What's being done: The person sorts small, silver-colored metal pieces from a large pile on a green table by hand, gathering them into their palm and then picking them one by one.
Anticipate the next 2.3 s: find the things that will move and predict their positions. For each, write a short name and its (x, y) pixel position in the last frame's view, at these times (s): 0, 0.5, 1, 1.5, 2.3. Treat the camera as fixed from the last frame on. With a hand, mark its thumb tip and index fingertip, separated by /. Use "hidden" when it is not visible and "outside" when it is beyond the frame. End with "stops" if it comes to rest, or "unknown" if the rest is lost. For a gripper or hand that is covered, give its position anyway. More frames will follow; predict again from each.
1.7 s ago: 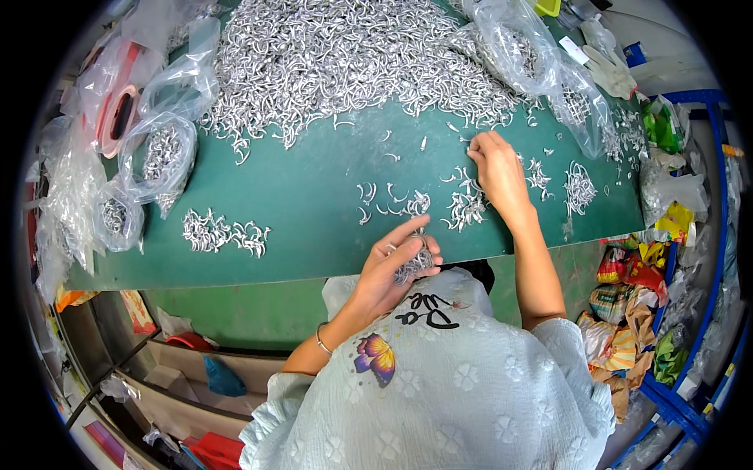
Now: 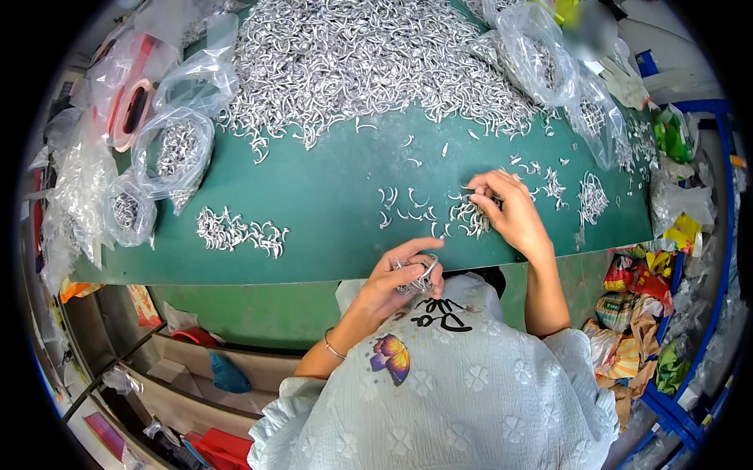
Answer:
left hand: (418, 268)/(439, 249) (412, 251)/(431, 259) (415, 249)/(436, 253) (413, 251)/(436, 252) (400, 250)/(421, 248)
right hand: (470, 206)/(473, 195) (478, 208)/(481, 203) (479, 205)/(485, 201) (478, 209)/(481, 201) (443, 229)/(451, 221)

